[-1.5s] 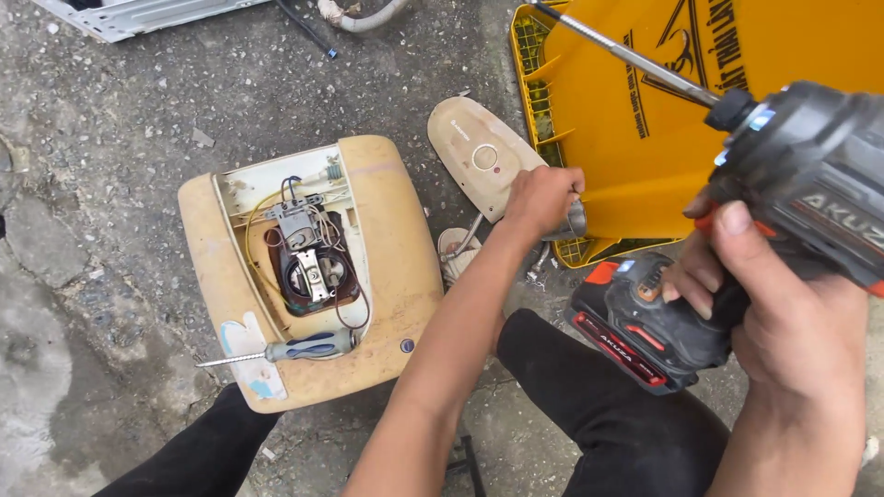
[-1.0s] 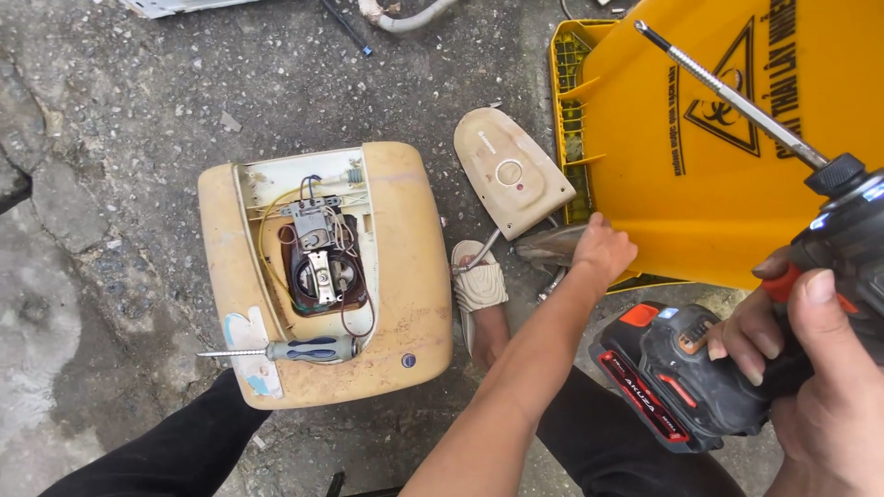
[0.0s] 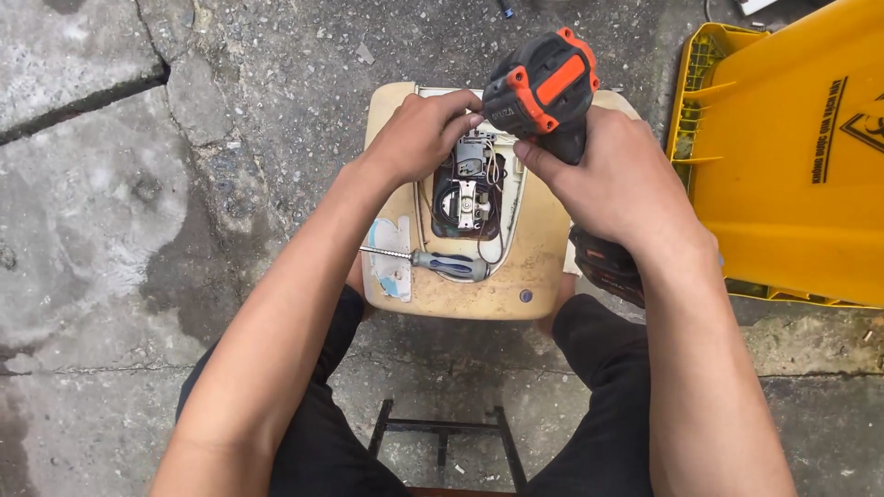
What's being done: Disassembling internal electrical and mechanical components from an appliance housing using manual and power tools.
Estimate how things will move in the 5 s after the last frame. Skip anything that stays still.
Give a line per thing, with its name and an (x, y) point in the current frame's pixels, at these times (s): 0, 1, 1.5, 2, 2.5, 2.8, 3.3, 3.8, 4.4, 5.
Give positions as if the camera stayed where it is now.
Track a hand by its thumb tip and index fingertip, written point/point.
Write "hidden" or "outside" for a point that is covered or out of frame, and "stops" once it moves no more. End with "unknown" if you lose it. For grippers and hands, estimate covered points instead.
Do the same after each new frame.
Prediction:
black and orange cordless drill: (555, 124) (566, 107) (566, 103) (576, 111) (557, 99) (572, 96) (574, 93) (596, 95) (685, 95) hidden
left hand: (470, 120)/(478, 118) (468, 124)/(470, 128) (468, 125)/(470, 132) (471, 124)/(476, 127) (464, 123)/(471, 128) (457, 122)/(471, 123) (453, 127)/(469, 126) (448, 134)/(468, 124) (451, 114)/(462, 100) (648, 213)/(665, 198)
right hand: (533, 157)/(559, 151) (530, 151)/(552, 145) (530, 153)/(550, 151) (523, 149)/(545, 176) (518, 146)/(542, 166) (522, 144)/(556, 175) (523, 147)/(551, 170) (534, 148)/(559, 171) (568, 136)/(585, 163) outside

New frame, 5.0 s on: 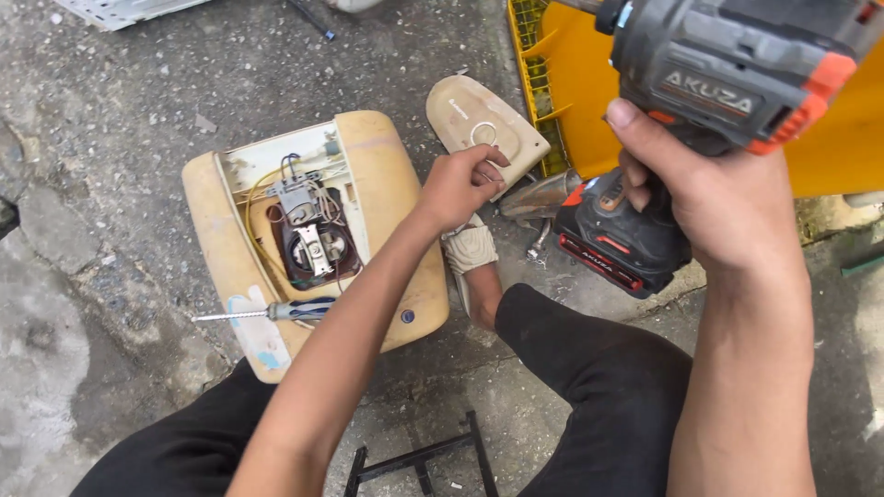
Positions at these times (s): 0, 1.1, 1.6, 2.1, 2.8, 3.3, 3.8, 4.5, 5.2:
black and orange cordless drill: (691, 138) (689, 231) (616, 351) (616, 335) (640, 363) (684, 330) stops
grey thermostat module with wires: (296, 200) (296, 200) (296, 200) (296, 200) (296, 200) (294, 190) (294, 206) (306, 213) (299, 227)
left hand: (492, 190)/(501, 170) (368, 219)/(367, 188) (270, 271)/(265, 247) (285, 284)/(282, 257) (306, 236)/(272, 221) (315, 197)/(274, 200) (316, 219)/(275, 212) (291, 248)/(280, 231) (301, 252)/(298, 236)
right hand: (622, 120)/(631, 114) (631, 242)/(647, 200) (593, 335)/(602, 329) (593, 317)/(615, 315) (565, 280)/(582, 273) (621, 273)/(621, 258) (363, 211)/(362, 188) (349, 197)/(343, 186) (329, 241)/(304, 210)

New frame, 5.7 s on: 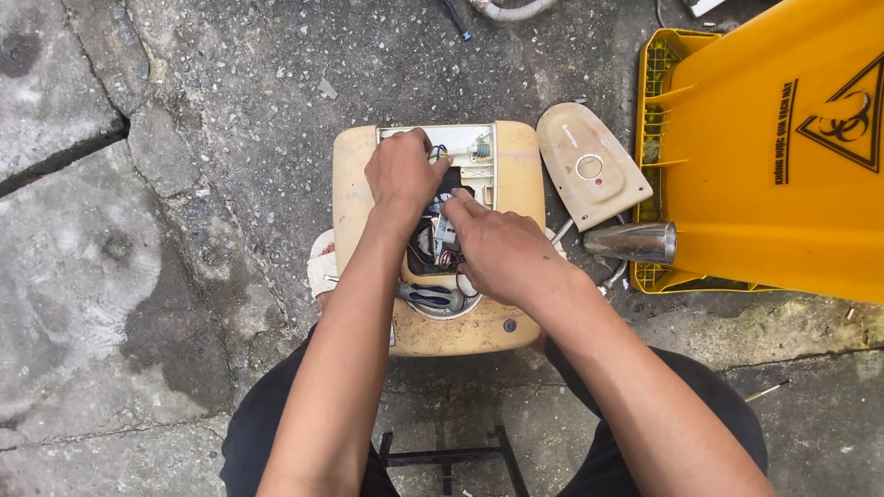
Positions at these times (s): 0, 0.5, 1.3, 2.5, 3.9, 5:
grey thermostat module with wires: (443, 229) (444, 229) (445, 227) (452, 229) (435, 186) (446, 184)
left hand: (439, 164)/(423, 155) (438, 155)/(444, 139) (475, 156)/(470, 149) (458, 151)/(453, 147) (406, 203)/(425, 156) (418, 230)/(427, 198)
right hand: (476, 265)/(459, 225) (477, 258)/(459, 219) (482, 246)/(459, 217) (492, 231)/(468, 217) (537, 197)/(536, 140) (480, 239)/(486, 240)

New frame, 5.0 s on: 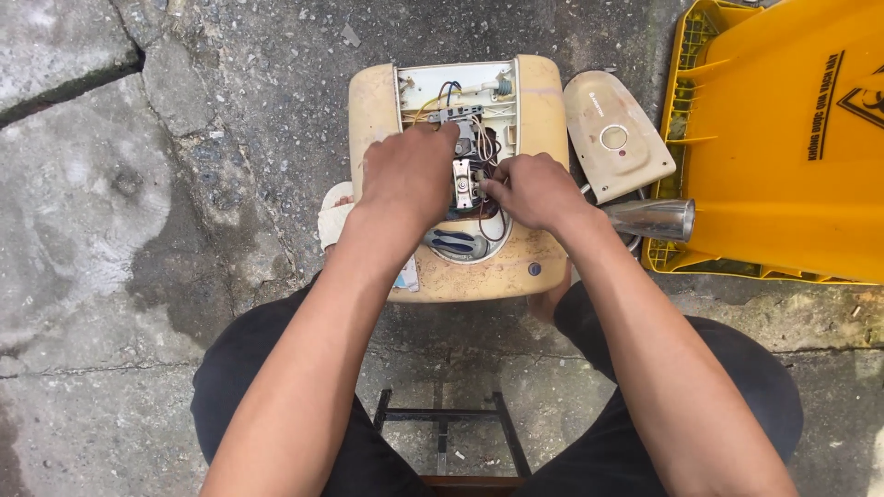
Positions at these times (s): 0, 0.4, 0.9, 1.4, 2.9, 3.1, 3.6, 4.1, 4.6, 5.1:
left hand: (434, 175)/(445, 143) (465, 211)/(466, 176) (467, 210)/(470, 176) (464, 210)/(469, 177) (466, 217)/(467, 183) (461, 215)/(468, 179) (457, 210)/(482, 186) (452, 216)/(478, 184) stops
right hand: (494, 192)/(499, 195) (494, 200)/(503, 204) (492, 195)/(498, 203) (499, 214)/(491, 183) (491, 174)/(493, 173) (494, 194)/(499, 193) (487, 214)/(494, 222) (494, 205)/(496, 203) (483, 206)/(484, 221) (480, 209)/(481, 224)

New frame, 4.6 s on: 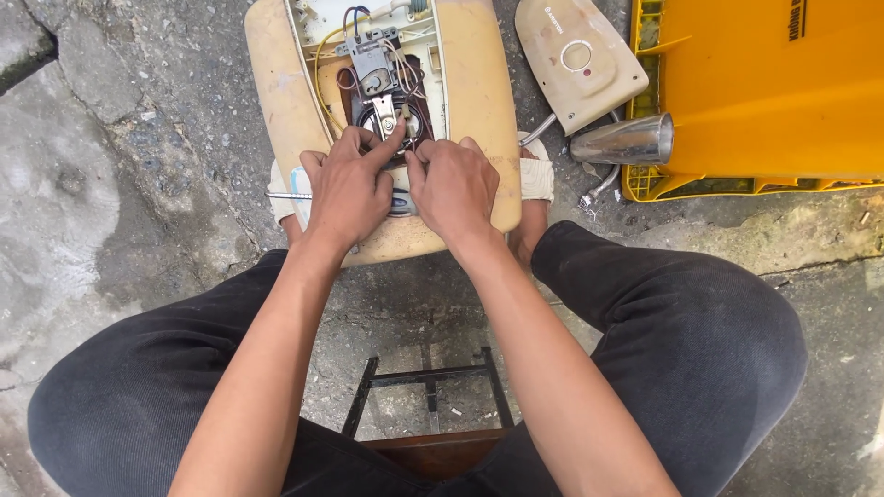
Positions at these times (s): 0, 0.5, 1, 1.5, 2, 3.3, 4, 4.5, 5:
grey thermostat module with wires: (373, 68) (373, 68) (373, 68) (373, 68) (373, 68) (373, 68) (359, 78) (353, 71) (363, 66)
left hand: (377, 174)/(403, 132) (379, 173)/(403, 131) (385, 169)/(394, 139) (387, 175)/(378, 141) (387, 175)/(378, 143) (381, 179)/(386, 147) (378, 185)/(373, 152) (370, 186)/(380, 156) (371, 187)/(381, 157)
right hand: (413, 158)/(419, 175) (410, 162)/(417, 180) (431, 131)/(441, 135) (431, 132)/(449, 136) (433, 133)/(452, 145) (421, 138)/(443, 158) (513, 2)/(515, 39) (456, 130)/(450, 120) (478, 165)/(472, 145)

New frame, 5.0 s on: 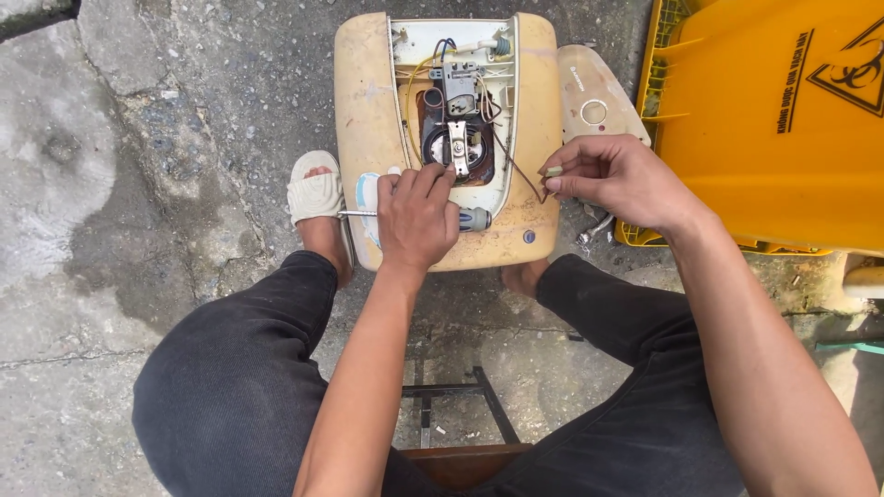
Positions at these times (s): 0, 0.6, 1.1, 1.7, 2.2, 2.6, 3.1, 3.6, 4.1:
grey thermostat module with wires: (461, 88) (459, 90) (459, 90) (468, 77) (459, 73) (463, 73) (454, 82) (506, 23) (799, 35)
right hand: (557, 188)/(549, 171) (493, 143)/(494, 148) (470, 137)/(486, 159) (508, 112)/(522, 144) (522, 88)/(540, 97) (494, 101)/(477, 43) (476, 119)/(468, 46) (520, 70)/outside (778, 125)/(762, 2)

